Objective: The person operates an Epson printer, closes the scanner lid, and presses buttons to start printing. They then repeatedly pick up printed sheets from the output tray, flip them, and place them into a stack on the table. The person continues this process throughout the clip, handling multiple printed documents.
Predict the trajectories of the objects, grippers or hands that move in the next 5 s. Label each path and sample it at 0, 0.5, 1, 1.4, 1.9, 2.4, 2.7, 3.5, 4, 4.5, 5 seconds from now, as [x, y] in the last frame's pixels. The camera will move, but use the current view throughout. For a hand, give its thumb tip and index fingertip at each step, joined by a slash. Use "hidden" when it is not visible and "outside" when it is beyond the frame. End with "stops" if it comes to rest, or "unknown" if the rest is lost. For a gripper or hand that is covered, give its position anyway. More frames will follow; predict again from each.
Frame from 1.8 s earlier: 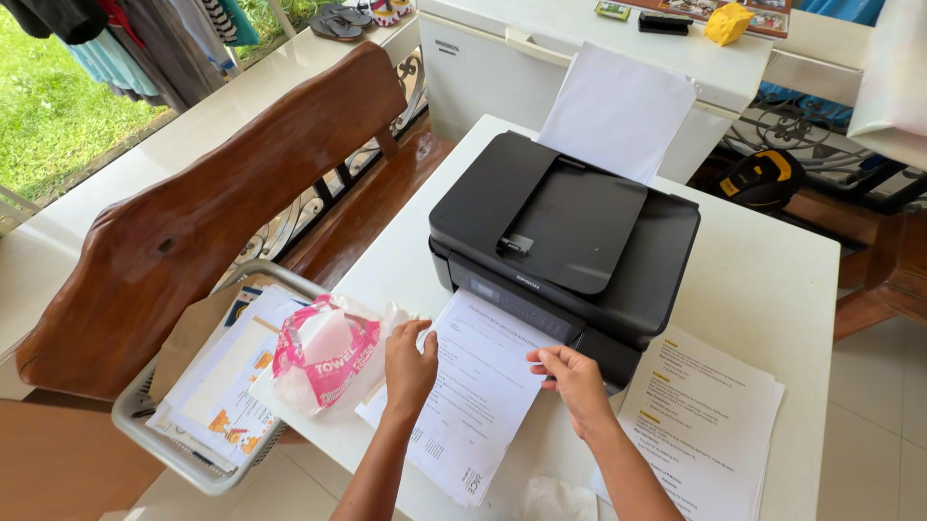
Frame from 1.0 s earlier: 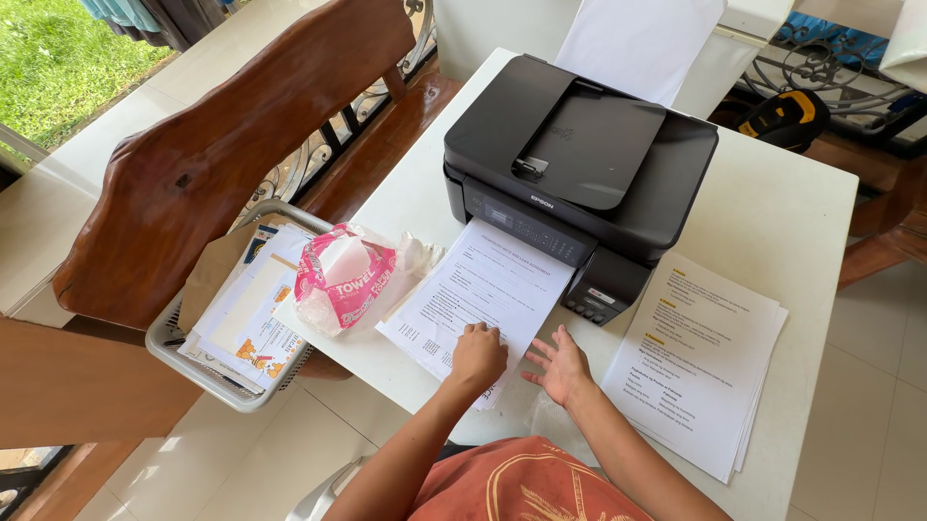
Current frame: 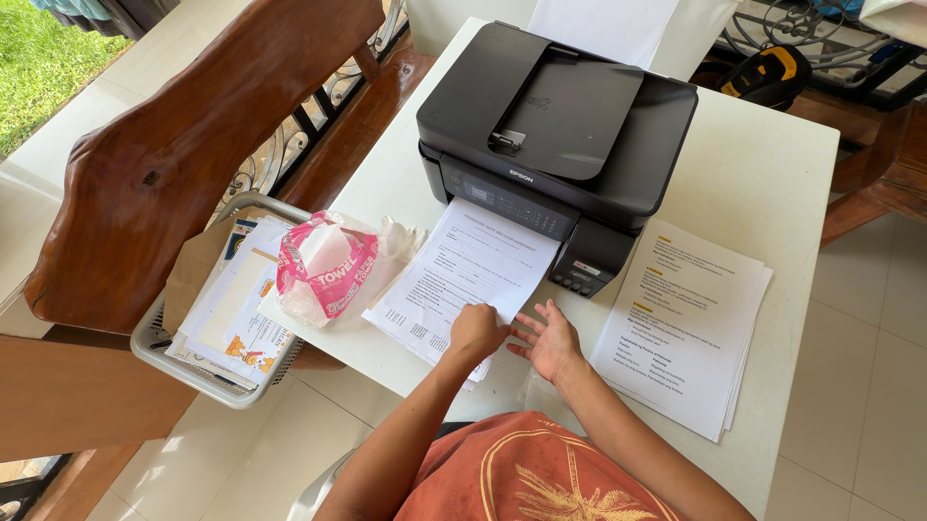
white promissory note form: [463, 281] [464, 281] [466, 282] [466, 285] [470, 312] [551, 271] [725, 305] [695, 325] stops
left hand: [510, 331]/[493, 328] [509, 334]/[494, 332] [506, 334]/[495, 327] [498, 333]/[497, 329] [486, 309]/[465, 302] [489, 271]/[461, 248] [614, 315]/[613, 314] [612, 331]/[602, 314] [624, 341]/[614, 324] [505, 337]/[483, 307] [509, 344]/[491, 339]
right hand: [551, 302]/[537, 305] [551, 303]/[537, 305] [550, 305]/[536, 307] [531, 308]/[525, 314] [511, 319]/[502, 310] [631, 267]/[621, 250] [767, 342]/[761, 333] [731, 380]/[745, 381] [721, 367]/[737, 365] [535, 321]/[524, 329] [537, 315]/[504, 326]

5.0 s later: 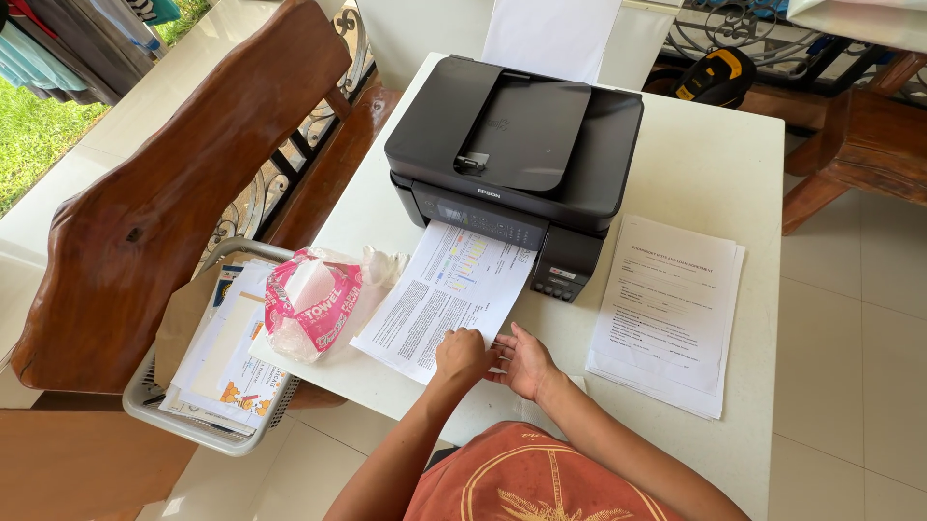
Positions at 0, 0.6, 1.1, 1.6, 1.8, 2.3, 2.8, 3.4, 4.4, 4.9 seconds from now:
sheet with colorful chart: [448, 301] [448, 304] [447, 313] [442, 318] [443, 318] [440, 318] [441, 317] [439, 316] [439, 340] [585, 239]
left hand: [493, 355]/[475, 351] [476, 337]/[473, 337] [476, 370]/[468, 366] [501, 317]/[480, 319] [500, 316]/[488, 324] [492, 321]/[487, 323] [488, 322]/[486, 323] [493, 308]/[484, 325] [490, 344]/[490, 341] [479, 310]/[456, 291]
right hand: [516, 323]/[487, 338] [514, 323]/[489, 337] [509, 322]/[492, 332] [508, 318]/[496, 319] [508, 318]/[496, 319] [508, 319]/[492, 321] [510, 318]/[489, 321] [508, 319]/[487, 322] [486, 323]/[476, 327] [646, 266]/[634, 256]

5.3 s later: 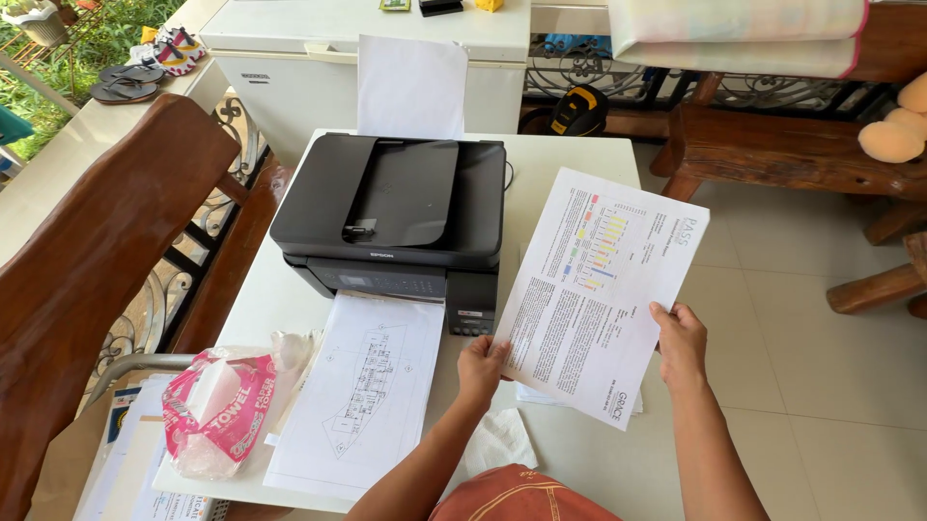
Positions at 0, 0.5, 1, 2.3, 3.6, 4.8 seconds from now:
sheet with colorful chart: [597, 295] [577, 322] [579, 322] [579, 322] [579, 322] hidden
floor plan sheet: [362, 394] [362, 394] [362, 394] [357, 389] [522, 272] [580, 324]
left hand: [506, 342]/[509, 345] [522, 362]/[528, 363] [522, 364]/[514, 353] [408, 394]/[405, 400] [452, 369]/[451, 367] [523, 382]/[521, 390]
right hand: [651, 306]/[652, 300] [632, 359]/[645, 353] [605, 332]/[613, 323] [429, 362]/[416, 376] [580, 278]/[570, 267] [634, 336]/[642, 327]

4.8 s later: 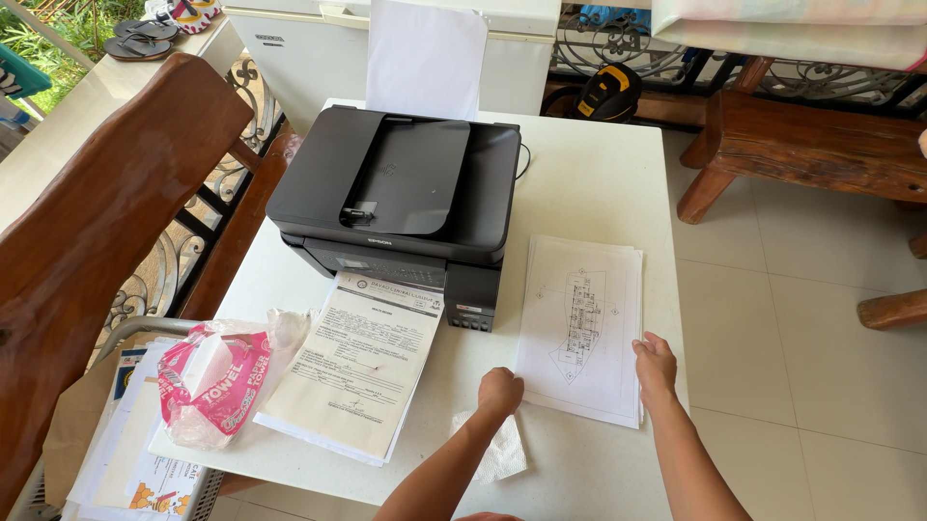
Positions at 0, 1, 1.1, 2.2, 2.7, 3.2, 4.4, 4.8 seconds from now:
cream college waiver document: [355, 365] [355, 365] [355, 365] [355, 365] [354, 360] [346, 356] [325, 355] [343, 358]
left hand: [517, 381]/[515, 388] [321, 376]/[302, 363] [332, 376]/[311, 361] [315, 357]/[305, 354] [319, 355]/[309, 355] [296, 358]/[298, 344] [291, 380]/[293, 376] [302, 379]/[304, 375]
right hand: [637, 344]/[646, 334] [411, 377]/[422, 357] [413, 377]/[424, 357] [412, 371]/[422, 353] [409, 372]/[417, 353] [405, 371]/[409, 355] [412, 361]/[407, 357] [413, 353]/[428, 327]

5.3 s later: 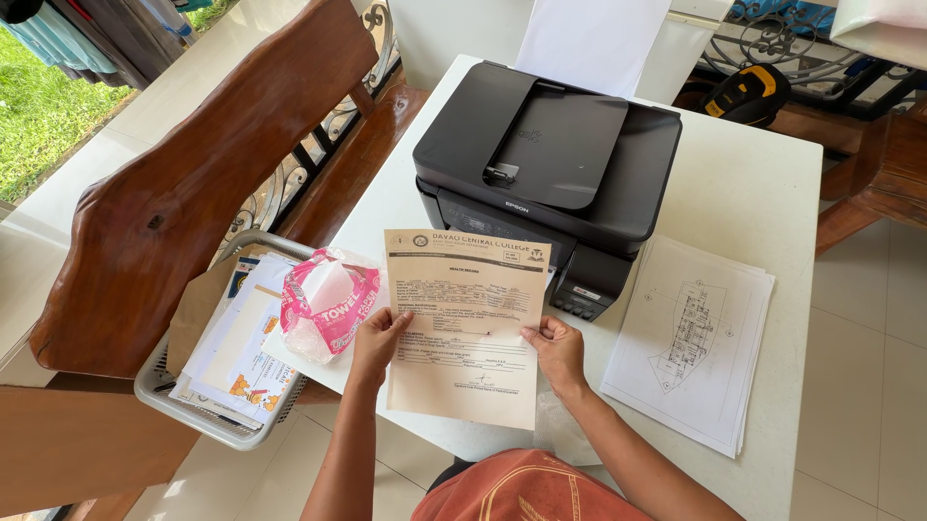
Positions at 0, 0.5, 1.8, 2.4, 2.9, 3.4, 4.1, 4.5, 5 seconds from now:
cream college waiver document: [463, 327] [448, 333] [368, 179] [246, 239] [233, 283] [239, 315] stops
left hand: [407, 314]/[411, 320] [382, 310]/[388, 322] [327, 166]/[325, 169] [213, 267]/[215, 265] [206, 278]/[181, 282] [372, 237]/[370, 222] [409, 308]/[403, 298] [413, 305]/[406, 298] [404, 306]/[411, 286]
right hand: [524, 330]/[522, 324] [510, 332]/[506, 331] [393, 240]/[397, 228] [283, 219]/[288, 209] [274, 227]/[276, 214] [415, 260]/[419, 238] [502, 332]/[515, 323] stops

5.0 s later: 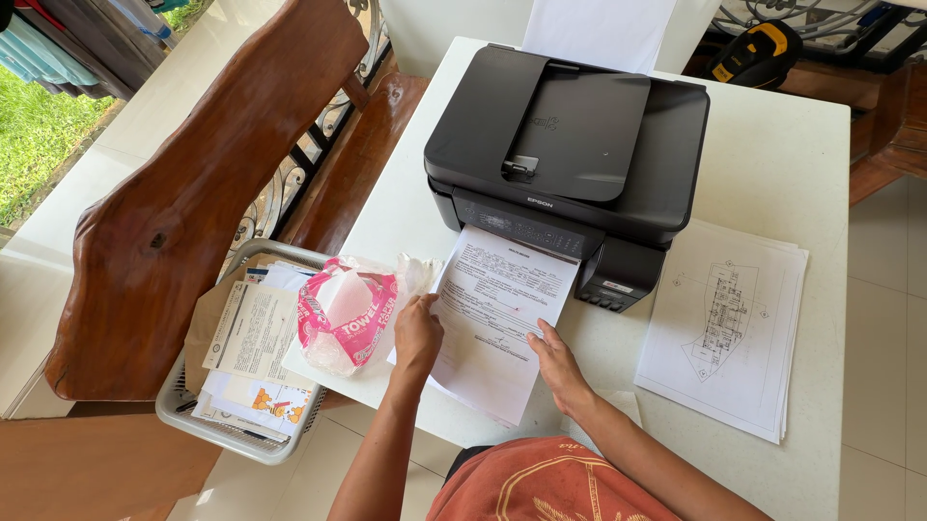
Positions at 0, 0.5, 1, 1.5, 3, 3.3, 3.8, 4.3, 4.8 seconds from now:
white waiver copies: [494, 320] [486, 324] [498, 325] [501, 326] [478, 323] [551, 292] [753, 336] [726, 340] [731, 338]
two-column printed form: hidden hidden hidden hidden [590, 388] [590, 388] [590, 388] [590, 388] [543, 351]
left hand: [430, 316]/[434, 295] [466, 319]/[465, 311] [513, 343]/[515, 336] [512, 347]/[510, 340] [468, 316]/[468, 314] [503, 316]/[515, 308] [678, 336]/[671, 303] [564, 342]/[556, 317] [448, 325]/[432, 315]
right hand: [530, 336]/[540, 324] [496, 336]/[495, 321] [531, 318]/[516, 324] [527, 321]/[512, 329] [493, 347]/[482, 361] [581, 310]/[615, 281] [782, 372]/[787, 364] [775, 361]/[780, 362] [748, 339]/[776, 329]

